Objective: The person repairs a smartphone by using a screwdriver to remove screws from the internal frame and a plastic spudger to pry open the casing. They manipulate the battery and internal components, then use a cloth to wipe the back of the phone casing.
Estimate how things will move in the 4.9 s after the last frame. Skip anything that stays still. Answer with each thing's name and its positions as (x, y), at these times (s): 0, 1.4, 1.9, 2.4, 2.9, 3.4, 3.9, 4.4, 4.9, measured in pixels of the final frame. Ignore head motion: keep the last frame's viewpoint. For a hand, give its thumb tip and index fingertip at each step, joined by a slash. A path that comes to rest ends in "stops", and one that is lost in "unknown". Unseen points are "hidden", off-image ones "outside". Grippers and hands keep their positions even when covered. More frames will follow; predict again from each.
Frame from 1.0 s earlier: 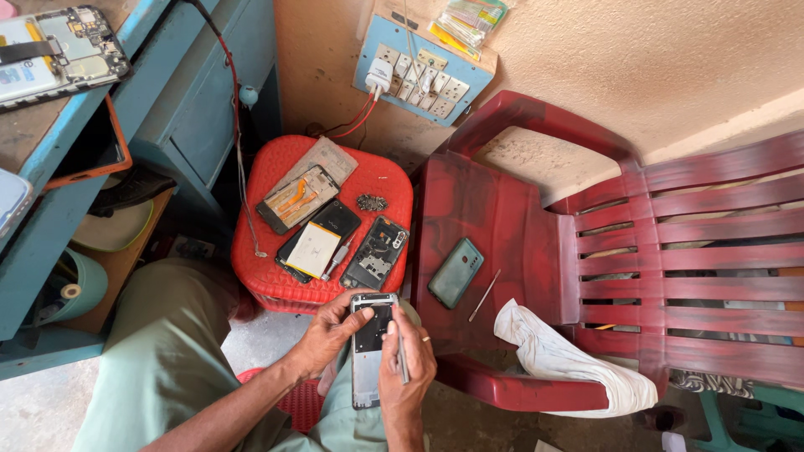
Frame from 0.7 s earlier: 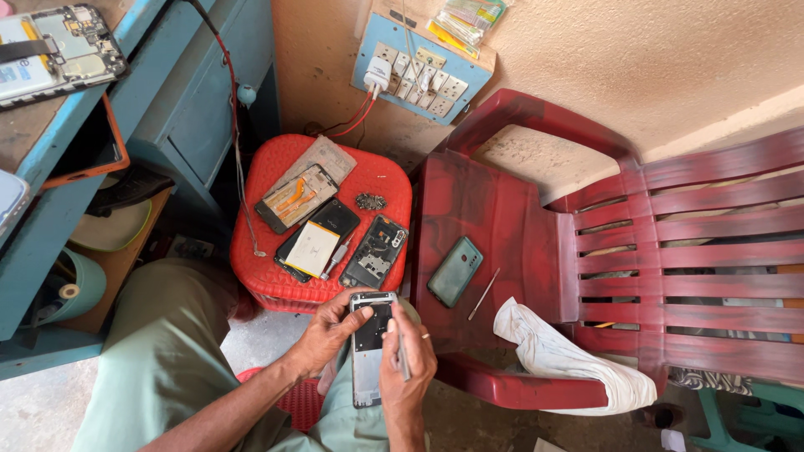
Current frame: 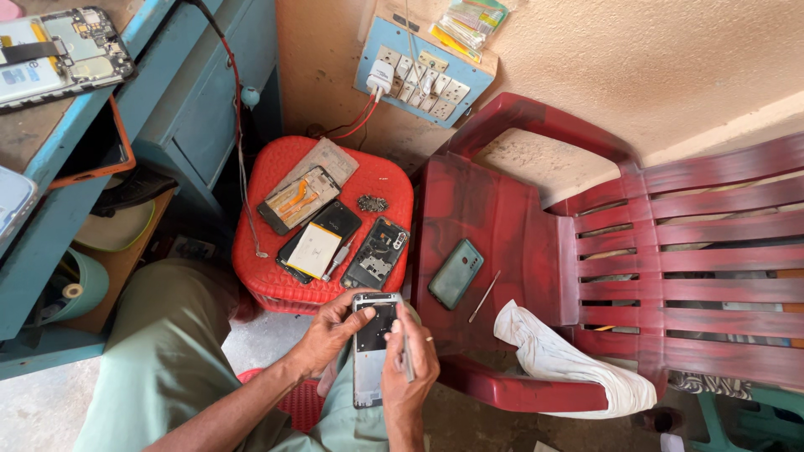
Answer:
smartphone internal frame: (369, 350) (371, 349) (374, 350) (377, 345) (392, 321) stops
silver metal blade tool: (406, 350) (404, 348) (417, 352) (419, 349) (412, 348) (386, 352) (380, 346) stops
left hand: (370, 312)/(380, 299) (370, 311)/(379, 296) (370, 312)/(377, 297) (360, 313)/(358, 287) (357, 320)/(358, 302) (365, 319)/(373, 293) stops
right hand: (397, 325)/(401, 305) (397, 324)/(400, 306) (415, 329)/(420, 310) (409, 328)/(410, 313) (401, 329)/(400, 315) (373, 331)/(376, 313) (369, 329)/(371, 311) stops

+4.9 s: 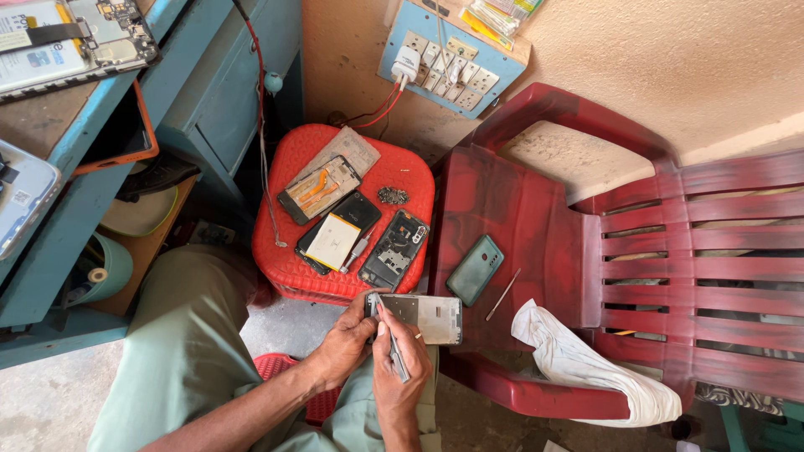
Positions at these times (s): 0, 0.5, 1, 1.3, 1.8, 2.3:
silver metal blade tool: (393, 348) (390, 347) (392, 345) (401, 345) (418, 347) (391, 348)
right hand: (382, 326)/(386, 309) (378, 326)/(380, 308) (383, 323)/(387, 306) (393, 327)/(398, 308) (413, 327)/(415, 310) (387, 328)/(390, 312)

